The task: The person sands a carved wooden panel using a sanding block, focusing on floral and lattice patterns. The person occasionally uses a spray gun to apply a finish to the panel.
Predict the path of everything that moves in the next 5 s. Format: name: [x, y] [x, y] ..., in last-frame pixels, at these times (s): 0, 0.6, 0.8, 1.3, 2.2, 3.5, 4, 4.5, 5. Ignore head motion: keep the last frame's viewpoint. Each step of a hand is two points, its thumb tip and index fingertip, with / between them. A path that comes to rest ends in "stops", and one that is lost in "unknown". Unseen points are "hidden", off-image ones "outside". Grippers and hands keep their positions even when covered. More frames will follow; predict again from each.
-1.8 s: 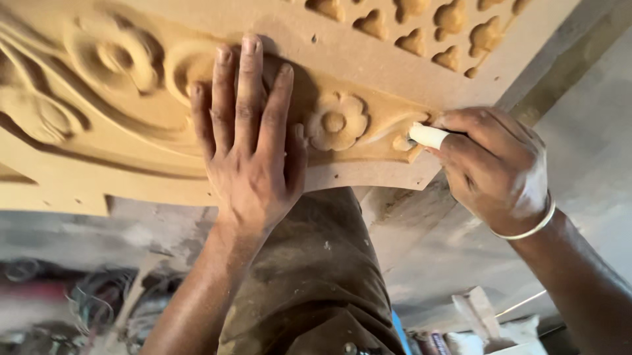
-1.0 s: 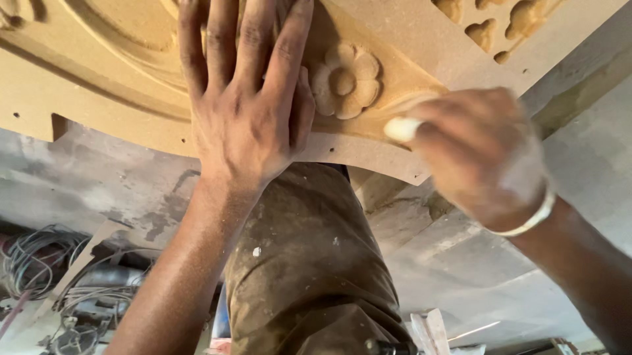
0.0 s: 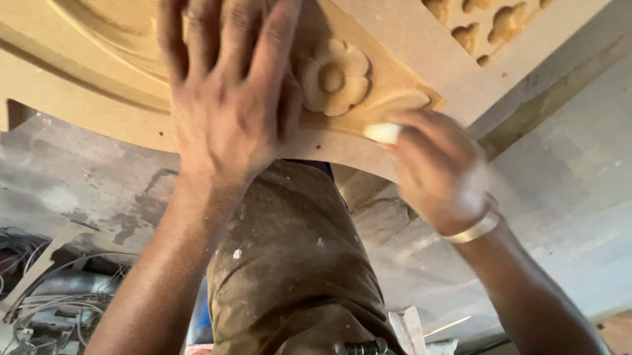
small folded dark sandpaper: hidden hidden hidden hidden [435, 116] hidden hidden [419, 103] [457, 120]
left hand: [273, 72]/outside [272, 65]/outside [275, 64]/outside [272, 64]/outside [264, 62]/outside [271, 63]/outside [273, 62]/outside [266, 68]/outside [259, 65]/outside
right hand: [382, 125]/[391, 126] [413, 143]/[426, 154] [399, 140]/[408, 150] [412, 126]/[415, 133] [412, 132]/[417, 144] [344, 122]/[357, 130] [449, 118]/[435, 112] [430, 98]/[437, 98] [443, 113]/[454, 117]

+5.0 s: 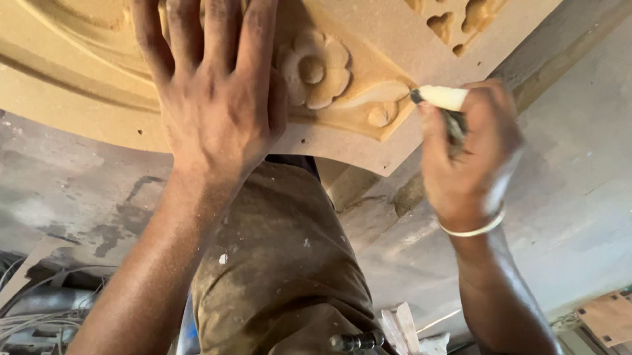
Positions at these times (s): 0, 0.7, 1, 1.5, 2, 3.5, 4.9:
left hand: [262, 74]/outside [281, 72]/outside [279, 68]/outside [281, 61]/outside [282, 69]/outside [349, 104]/[381, 62] [426, 129]/[447, 112]
right hand: [431, 111]/[441, 114] [434, 110]/[443, 105] [374, 93]/[377, 101] [370, 101]/[367, 111] [377, 89]/[388, 105] [452, 121]/[458, 124] [491, 159]/[471, 152]

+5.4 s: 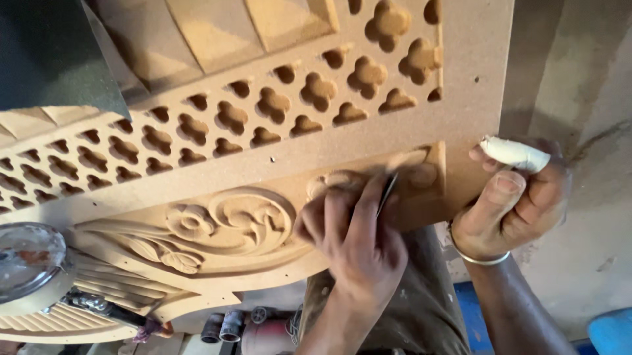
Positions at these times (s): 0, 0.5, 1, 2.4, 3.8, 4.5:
small folded dark sandpaper: [386, 192] [398, 170] [412, 157] [438, 237] [416, 176] [442, 166]
left hand: [382, 203]/[381, 164] [372, 173]/[400, 150] [410, 156]/[435, 127] [437, 258]/[447, 243] [378, 229]/[385, 197] [376, 232]/[386, 198]
right hand: [508, 180]/[505, 156] [505, 184]/[503, 150] [508, 167]/[503, 139] [506, 232]/[498, 199] [416, 164]/[424, 158] [437, 160]/[443, 159]

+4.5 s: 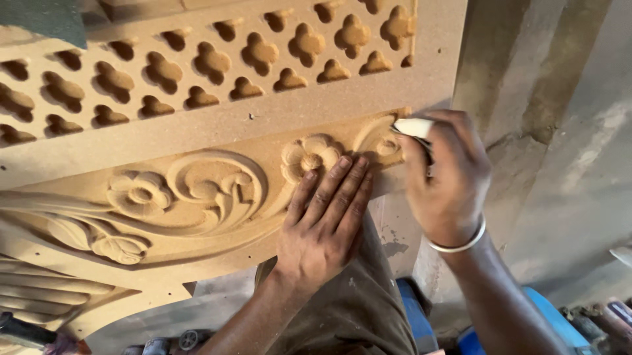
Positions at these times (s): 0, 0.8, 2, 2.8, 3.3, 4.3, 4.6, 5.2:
small folded dark sandpaper: [415, 141] [363, 168] [319, 194] [297, 152] [310, 147] [261, 158] [297, 211] [268, 193]
left hand: [353, 211]/[364, 174] [318, 221]/[289, 182] [278, 229]/[267, 208] [232, 196]/[186, 169] [231, 195]/[189, 173] [193, 224]/[152, 195] [202, 213]/[166, 180] [196, 209]/[162, 176]
right hand: [410, 137]/[416, 134] [346, 146]/[354, 140] [314, 174]/[314, 165] [301, 135]/[316, 141] [296, 167]/[290, 150] [276, 190]/[280, 189] [269, 206]/[272, 209] [272, 189]/[278, 188]

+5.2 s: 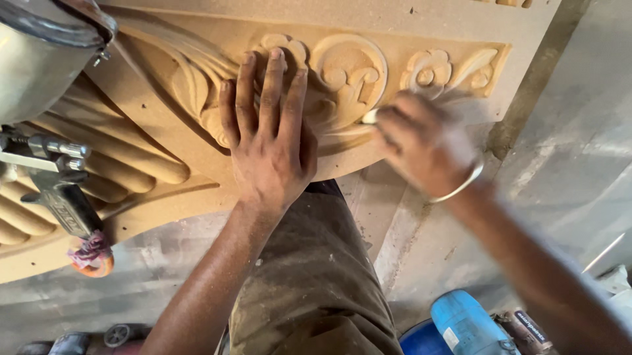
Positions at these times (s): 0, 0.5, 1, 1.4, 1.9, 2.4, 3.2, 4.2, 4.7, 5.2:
small folded dark sandpaper: [367, 122] [360, 122] [391, 146] [414, 76] [394, 113] [449, 69] [426, 98] [386, 100] [412, 92] [385, 111]
left hand: [299, 121]/[297, 68] [302, 117]/[298, 62] [303, 115]/[301, 57] [303, 114]/[302, 58] [302, 116]/[302, 57] [301, 112]/[301, 58] [301, 111]/[296, 59] [304, 112]/[294, 66] [405, 184]/[410, 157] [361, 160]/[356, 134]
right hand: [373, 118]/[382, 117] [371, 114]/[378, 117] [389, 118]/[392, 118] [397, 94]/[400, 92] [402, 121]/[405, 108] [455, 106]/[455, 100] [428, 104]/[429, 97] [383, 108]/[383, 103] [397, 97]/[395, 68] [391, 106]/[396, 95]

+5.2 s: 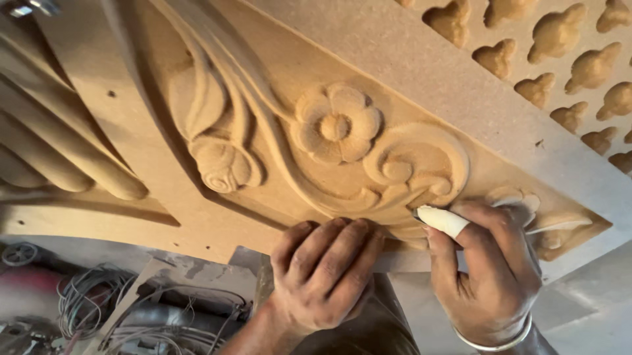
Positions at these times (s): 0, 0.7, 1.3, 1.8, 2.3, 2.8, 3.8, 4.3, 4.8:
small folded dark sandpaper: [419, 215] [398, 216] hidden hidden hidden hidden hidden hidden [461, 119]
left hand: [366, 261]/[375, 234] [372, 263]/[369, 230] [366, 253]/[360, 227] [361, 252]/[358, 222] [356, 249]/[357, 222] [353, 235]/[351, 199] [355, 226]/[345, 195] [356, 227]/[343, 194] [351, 226]/[341, 193]
right hand: [427, 212]/[442, 206] [420, 208]/[436, 213] [416, 205]/[440, 214] [428, 196]/[449, 204] [464, 179]/[474, 192] [402, 174]/[419, 177] [404, 130]/[429, 135] [379, 149]/[396, 154] [413, 160]/[418, 153]

